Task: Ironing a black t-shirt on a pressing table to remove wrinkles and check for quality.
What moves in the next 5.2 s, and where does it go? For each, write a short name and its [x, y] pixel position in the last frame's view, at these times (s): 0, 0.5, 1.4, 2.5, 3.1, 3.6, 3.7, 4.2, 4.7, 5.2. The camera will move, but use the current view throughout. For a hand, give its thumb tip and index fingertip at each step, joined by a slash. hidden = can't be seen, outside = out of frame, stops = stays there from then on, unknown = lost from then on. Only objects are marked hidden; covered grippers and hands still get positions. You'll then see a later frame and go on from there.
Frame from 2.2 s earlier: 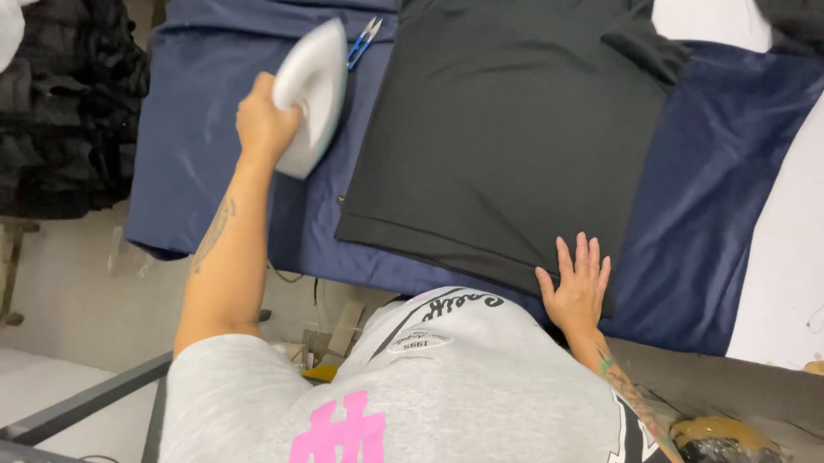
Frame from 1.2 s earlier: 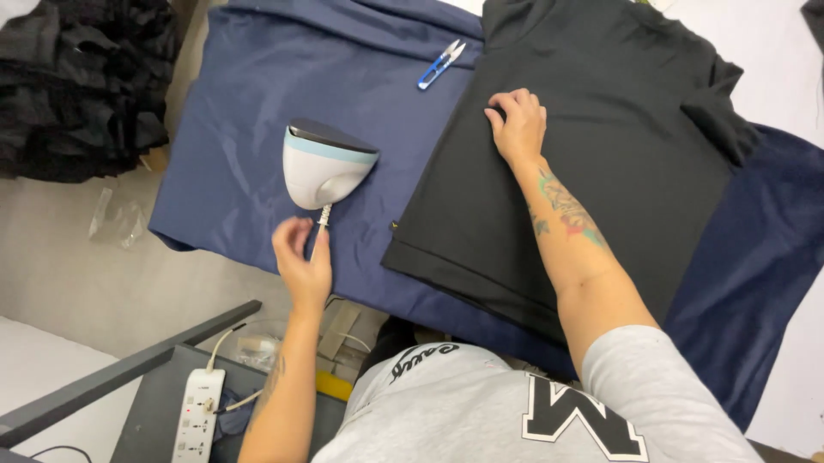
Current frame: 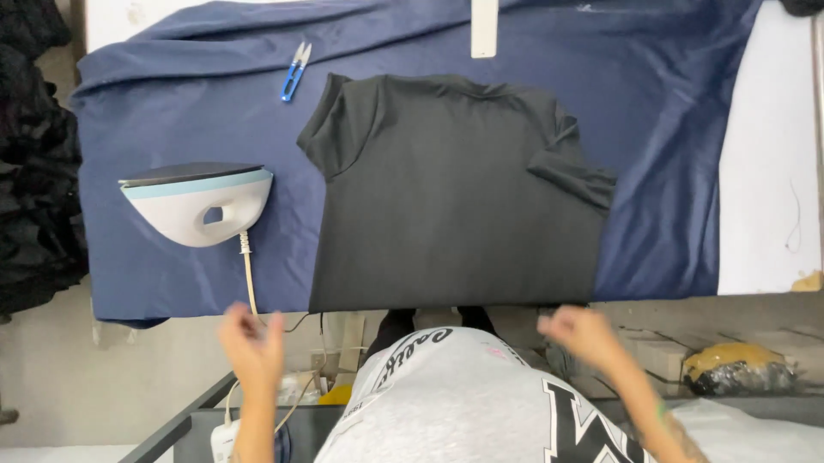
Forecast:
white and light blue iron: [197, 203] [206, 172] [570, 169] [640, 201] [653, 148] [476, 182] [486, 150] [497, 127] [436, 118] [442, 121]
black t-shirt: [457, 206] [461, 217] [486, 230] [486, 230] [486, 230] [486, 230] [486, 230] [486, 230] [477, 213] [473, 214]
left hand: [278, 320]/[245, 306] [214, 194]/[186, 192] [567, 167]/[573, 145] [633, 199]/[646, 191] [668, 128]/[668, 126] [463, 184]/[472, 164] [474, 149]/[479, 131] [487, 125]/[493, 107] [425, 107]/[429, 90] [431, 116]/[437, 101]
right hand: [540, 324]/[560, 339] [645, 162]/[668, 174] [629, 244]/[647, 251] [655, 274]/[654, 273] [718, 299]/[726, 295] [582, 165]/[611, 134] [589, 160]/[621, 132] [634, 154]/[643, 161] [630, 150]/[641, 151] [553, 114]/[568, 106]

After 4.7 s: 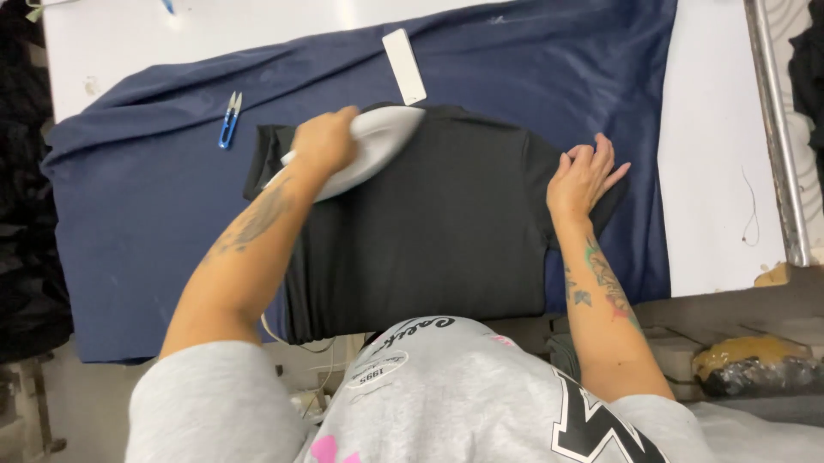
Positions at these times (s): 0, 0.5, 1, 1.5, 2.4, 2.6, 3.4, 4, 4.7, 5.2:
white and light blue iron: [360, 148] [365, 151] [389, 133] [337, 194] [316, 152] [322, 221] [282, 265] [275, 216] [336, 182] [293, 153]
black t-shirt: [422, 231] [419, 233] [421, 228] [420, 228] [409, 230] [409, 230] [386, 228] [410, 247] [420, 250] [422, 244]
left hand: [348, 138]/[351, 122] [354, 146]/[360, 131] [381, 127]/[386, 111] [351, 175]/[326, 175] [311, 116]/[300, 97] [322, 200]/[315, 173] [296, 259]/[300, 226] [274, 208]/[285, 167] [331, 183]/[356, 150] [275, 145]/[271, 131]
right hand: [565, 155]/[573, 155] [483, 128]/[495, 118] [496, 119]/[505, 120] [438, 148]/[439, 123] [397, 158]/[409, 125] [404, 156]/[420, 146] [329, 133]/[329, 94] [401, 179]/[410, 158] [423, 178]/[439, 182] [421, 177]/[436, 184]

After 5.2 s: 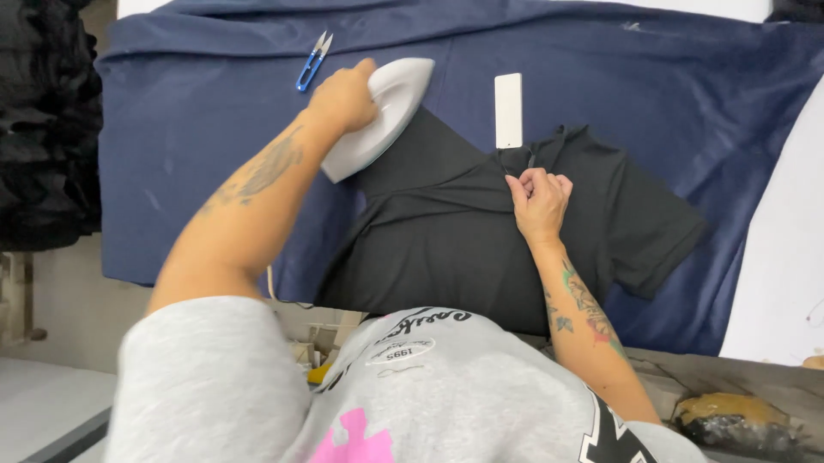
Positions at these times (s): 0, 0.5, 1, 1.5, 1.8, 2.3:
white and light blue iron: [381, 116] [375, 153] [238, 121] [202, 170] [208, 175] [205, 191]
black t-shirt: [489, 244] [484, 248] [464, 252] [459, 252] [473, 241] [676, 283]
left hand: [367, 104]/[365, 87] [356, 145]/[359, 135] [217, 135]/[200, 126] [213, 187]/[192, 190] [227, 205]/[190, 197] [489, 274]/[498, 250]
right hand: [509, 176]/[522, 187] [510, 172]/[521, 185] [459, 199]/[466, 188] [349, 210]/[360, 174] [370, 176]/[373, 164] outside/[817, 326]

